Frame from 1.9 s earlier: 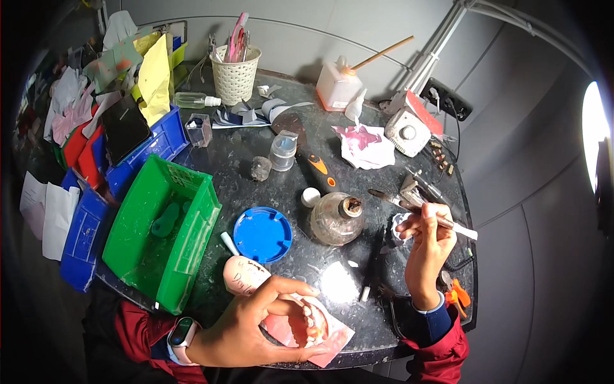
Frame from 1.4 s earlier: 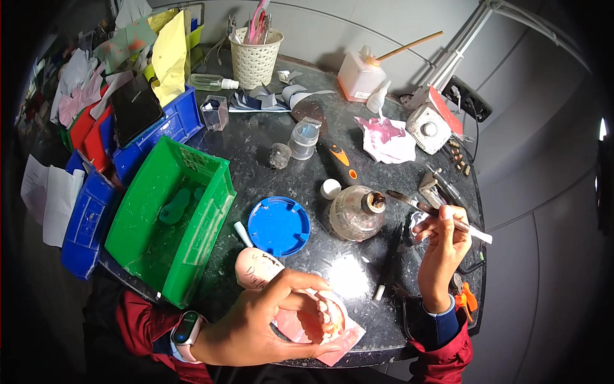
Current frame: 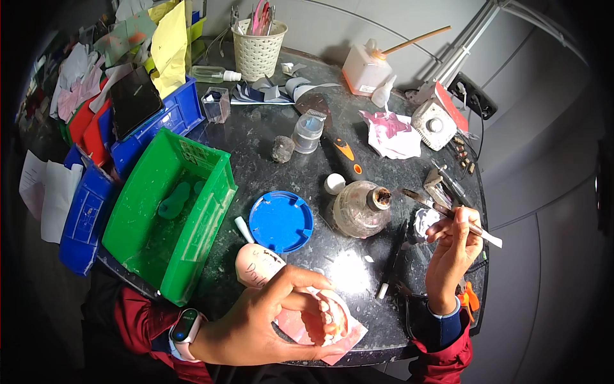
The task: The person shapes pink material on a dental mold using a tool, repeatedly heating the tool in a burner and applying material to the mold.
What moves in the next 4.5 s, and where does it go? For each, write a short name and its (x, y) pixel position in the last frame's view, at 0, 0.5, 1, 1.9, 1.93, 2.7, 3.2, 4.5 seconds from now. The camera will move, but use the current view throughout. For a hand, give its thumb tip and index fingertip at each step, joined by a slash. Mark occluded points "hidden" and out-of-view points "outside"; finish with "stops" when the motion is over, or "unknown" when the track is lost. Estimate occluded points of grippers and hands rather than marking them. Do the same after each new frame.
wax knife with wooden handle: (451, 216) (438, 290) (427, 310) (448, 218) (448, 217) (443, 219) (448, 221) (370, 289)
right hand: (465, 213)/(457, 213) (469, 296)/(454, 278) (444, 321)/(440, 301) (460, 218)/(452, 212) (459, 218)/(451, 213) (456, 218)/(447, 214) (457, 220)/(453, 214) (339, 348)/(359, 312)

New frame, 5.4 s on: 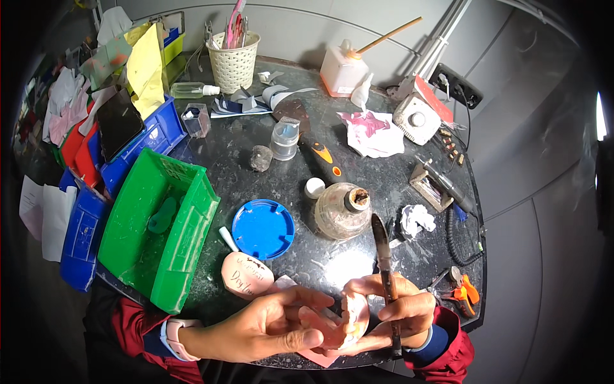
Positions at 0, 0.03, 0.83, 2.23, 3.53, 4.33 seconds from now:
pink dental mold with teeth: (341, 322) (341, 322) (333, 333) (327, 328) (276, 339) (280, 341)
wax knife with wooden handle: (389, 285) (389, 285) (377, 299) (447, 254) (334, 300) (334, 300)
flat steel scalpel: hidden hidden hidden hidden (423, 253) (435, 265)
left hand: (318, 341)/(333, 303) (317, 339)/(332, 303) (321, 352)/(334, 339) (314, 350)/(330, 336) (275, 359)/(278, 339) (278, 364)/(284, 350)
right hand: (342, 350)/(380, 310) (342, 350)/(381, 311) (342, 355)/(368, 321) (444, 275)/(446, 254) (436, 279)/(429, 272) (442, 258)/(444, 260)

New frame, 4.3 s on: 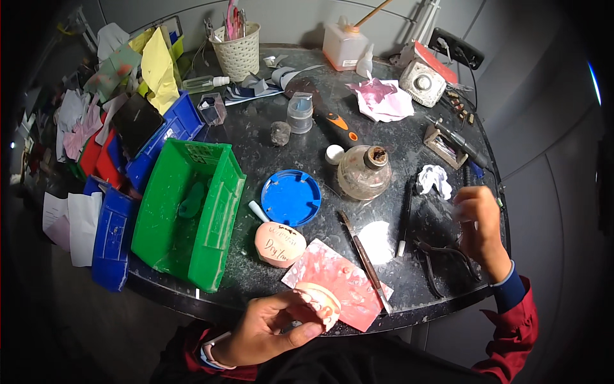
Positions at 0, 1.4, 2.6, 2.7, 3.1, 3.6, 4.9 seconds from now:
pink dental mold with teeth: (317, 305) (305, 302) (319, 307) (318, 307) (321, 310) (322, 309) (332, 310)
flat steel scalpel: (457, 217) (412, 323) (429, 319) (429, 317) (413, 330) (397, 329) (398, 330)
left hand: (316, 329)/(321, 314) (323, 336)/(314, 308) (336, 341)/(331, 309) (336, 340)/(330, 309) (341, 337)/(333, 312) (342, 336)/(333, 303) (321, 339)/(334, 298)
right hand: (463, 209)/(464, 212) (391, 305)/(413, 313) (442, 310)/(437, 300) (437, 306)/(435, 291) (403, 334)/(392, 315) (371, 334)/(382, 322) (385, 336)/(384, 314)

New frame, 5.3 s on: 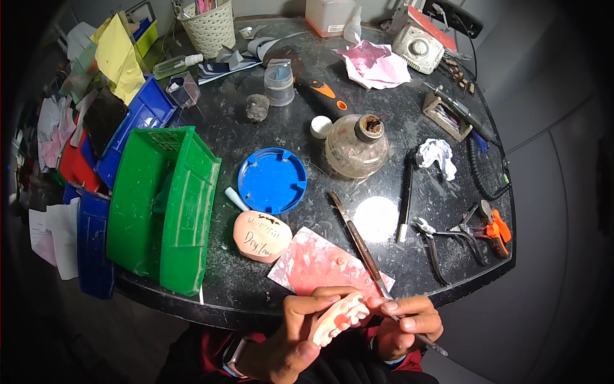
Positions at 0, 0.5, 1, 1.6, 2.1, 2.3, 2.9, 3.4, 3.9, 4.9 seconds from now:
pink dental mold with teeth: (339, 319) (343, 330) (342, 332) (344, 334) (355, 335) (360, 328) (351, 326) (351, 325) (352, 327) (344, 322)
flat steel scalpel: (409, 329) (406, 328) (393, 329) (389, 330) (471, 308) (439, 330) (419, 359) (418, 359) (419, 363) (410, 357)
left hand: (314, 350)/(336, 297) (321, 353)/(346, 314) (327, 357)/(350, 303) (324, 361)/(355, 308) (347, 374)/(349, 308) (358, 372)/(351, 302) (355, 369)/(340, 302) (355, 370)/(342, 300) (358, 376)/(343, 304) (356, 360)/(335, 304)
right hand: (407, 342)/(400, 317) (358, 330)/(372, 324) (354, 336)/(363, 329) (360, 339)/(363, 334) (439, 340)/(451, 321) (437, 359)/(439, 335) (373, 363)/(386, 348) (371, 358)/(384, 346) (374, 359)/(388, 348) (369, 352)/(382, 343)

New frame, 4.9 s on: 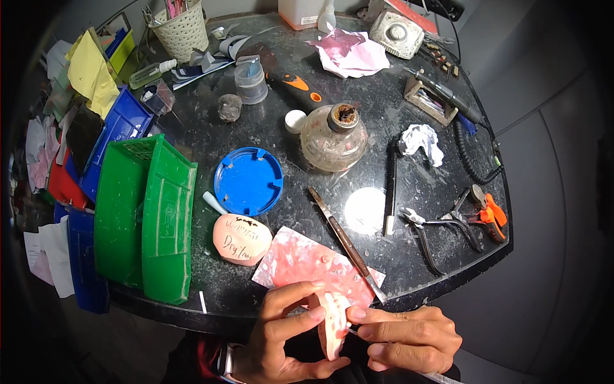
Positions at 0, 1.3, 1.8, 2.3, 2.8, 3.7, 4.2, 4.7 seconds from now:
pink dental mold with teeth: (333, 324) (328, 338) (323, 342) (322, 344) (322, 347) (324, 355) stops
flat steel scalpel: (405, 359) (453, 309) (428, 335) (430, 335) (421, 334) (408, 339) (422, 327) (425, 322)
left hand: (349, 363)/(320, 306) (302, 368)/(332, 311) (296, 367)/(339, 310) (291, 364)/(340, 313) (287, 365)/(346, 313) (281, 370)/(340, 321) (275, 367)/(346, 318) (281, 376)/(337, 311)
right hand: (362, 354)/(374, 346) (447, 325)/(427, 310) (376, 353)/(388, 345) (373, 348)/(384, 342) (373, 345)/(385, 340) (370, 354)/(382, 348) (404, 344)/(401, 335) (398, 336)/(416, 319)

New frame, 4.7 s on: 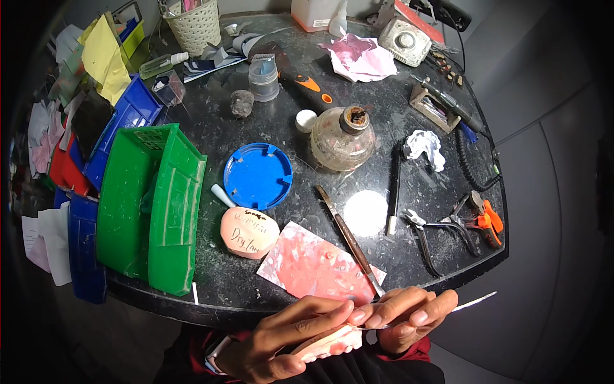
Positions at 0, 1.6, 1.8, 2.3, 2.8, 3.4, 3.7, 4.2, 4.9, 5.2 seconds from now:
pink dental mold with teeth: (329, 344) (330, 344) (329, 341) (327, 338) (327, 332) (329, 329) (328, 329) (328, 326) (325, 325) (311, 330)
flat steel scalpel: (425, 316) (406, 283) (405, 281) (398, 277) (405, 279) (405, 345) (403, 358) (392, 353) (436, 316) (414, 357)
left hand: (287, 367)/(341, 305) outside/(342, 304) (299, 368)/(342, 301) (298, 366)/(341, 298) (299, 361)/(339, 291) (327, 375)/(329, 296) (330, 372)/(325, 307) (330, 370)/(325, 300) (312, 368)/(323, 293) (299, 365)/(322, 286)
right hand: (399, 330)/(416, 313) (382, 311)/(382, 298) (379, 307)/(379, 296) (375, 304)/(372, 295) (395, 297)/(384, 289) (366, 349)/(397, 340) (355, 356)/(386, 354) (353, 350)/(380, 348) (433, 326)/(433, 308) (387, 360)/(403, 335)

